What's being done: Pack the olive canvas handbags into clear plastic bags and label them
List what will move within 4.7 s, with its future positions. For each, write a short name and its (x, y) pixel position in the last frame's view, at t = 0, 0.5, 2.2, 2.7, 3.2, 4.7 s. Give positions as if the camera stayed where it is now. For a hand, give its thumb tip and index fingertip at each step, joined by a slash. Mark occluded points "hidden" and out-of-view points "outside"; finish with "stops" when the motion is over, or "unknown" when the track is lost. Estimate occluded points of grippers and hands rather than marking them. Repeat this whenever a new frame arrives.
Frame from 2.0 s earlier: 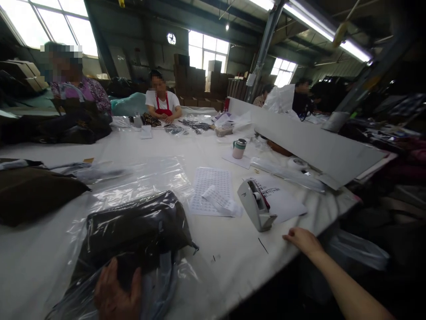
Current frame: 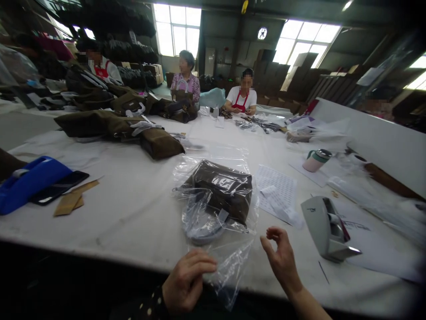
olive handbag in clear plastic bag: (218, 196) (220, 193) (219, 193) (214, 192) (226, 201) (218, 207)
left hand: (205, 273)/(218, 264) (247, 252)/(240, 257) (250, 237)/(250, 239) (247, 218)/(255, 217) (215, 289)/(228, 271) (211, 264)/(212, 260)
right hand: (266, 239)/(269, 234) (242, 269)/(255, 253) unknown

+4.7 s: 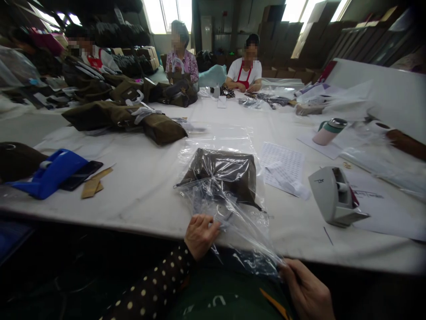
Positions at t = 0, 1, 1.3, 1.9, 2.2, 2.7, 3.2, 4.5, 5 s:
olive handbag in clear plastic bag: (221, 182) (222, 185) (219, 190) (220, 201) (219, 203) (216, 202) (219, 198) (213, 190) (212, 194)
left hand: (217, 230)/(218, 227) (198, 254)/(203, 257) (179, 239)/(184, 242) (189, 271)/(189, 262) (174, 260)/(180, 263) (198, 206)/(198, 201) (199, 193)/(198, 196) (204, 206)/(196, 189) unknown
right hand: (284, 272)/(278, 266) (261, 219)/(255, 221) (260, 218)/(254, 219) (251, 231)/(249, 234) (243, 240)/(242, 241) (233, 232)/(237, 238) (238, 229)/(245, 239) (363, 198)/(368, 196) (356, 228)/(371, 239)

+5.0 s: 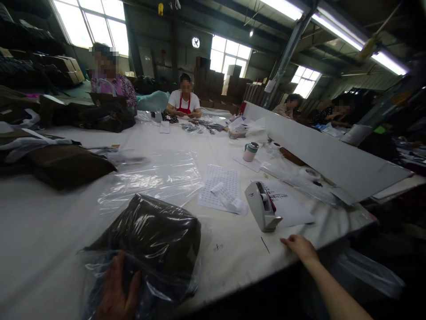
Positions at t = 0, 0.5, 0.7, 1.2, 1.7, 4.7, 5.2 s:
olive handbag in clear plastic bag: (145, 254) (138, 268) (141, 266) (130, 272) (145, 240) hidden hidden
olive canvas handbag: (70, 165) (70, 165) (70, 165) (70, 165) (70, 165) (65, 174) (32, 178)
right hand: (280, 236)/(289, 242) (120, 286)/(137, 271) (116, 273)/(122, 261) (128, 232)/(126, 218) (164, 265)/(154, 264) unknown

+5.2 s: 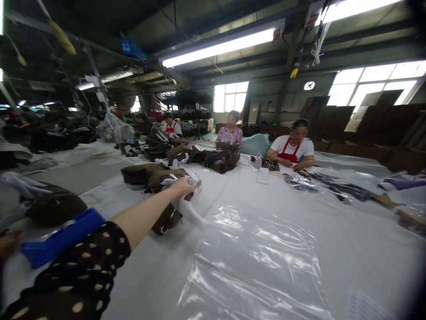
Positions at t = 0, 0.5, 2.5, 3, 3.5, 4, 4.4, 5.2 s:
olive canvas handbag: (170, 213) hidden outside outside outside outside outside outside
left hand: (194, 185)/(191, 185) outside outside outside outside outside outside outside

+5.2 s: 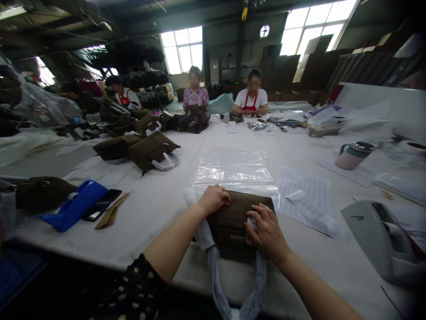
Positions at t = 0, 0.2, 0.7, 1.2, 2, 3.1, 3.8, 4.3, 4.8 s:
olive canvas handbag: (234, 224) (235, 223) (237, 228) (246, 267) (242, 231) hidden (239, 220) stops
clear plastic bag: (234, 172) (234, 172) (234, 172) (234, 172) (234, 172) (234, 172) (235, 165) (236, 168) (246, 147)
left hand: (230, 203)/(231, 204) (211, 189)/(209, 190) (208, 227)/(193, 213) (213, 274)/(197, 248) (241, 231)/(235, 210) unknown
right hand: (247, 224)/(247, 215) (247, 219)/(247, 215) (231, 209)/(235, 196) (236, 250)/(240, 228) (238, 225)/(234, 207) unknown

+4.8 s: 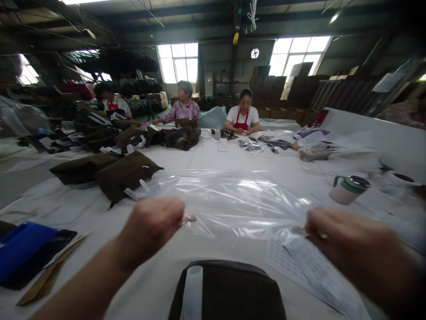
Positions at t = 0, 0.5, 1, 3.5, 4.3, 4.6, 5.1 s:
olive canvas handbag: (228, 293) (228, 293) (228, 293) outside outside outside (210, 319)
clear plastic bag: (236, 204) (222, 202) (226, 212) (235, 298) (216, 276) (206, 281) (210, 258)
left hand: (191, 216)/(178, 219) (198, 239)/(190, 243) (177, 242)/(174, 249) outside/(77, 281) (60, 265)/(93, 236) (52, 266)/(87, 237) (58, 240)/(71, 237)

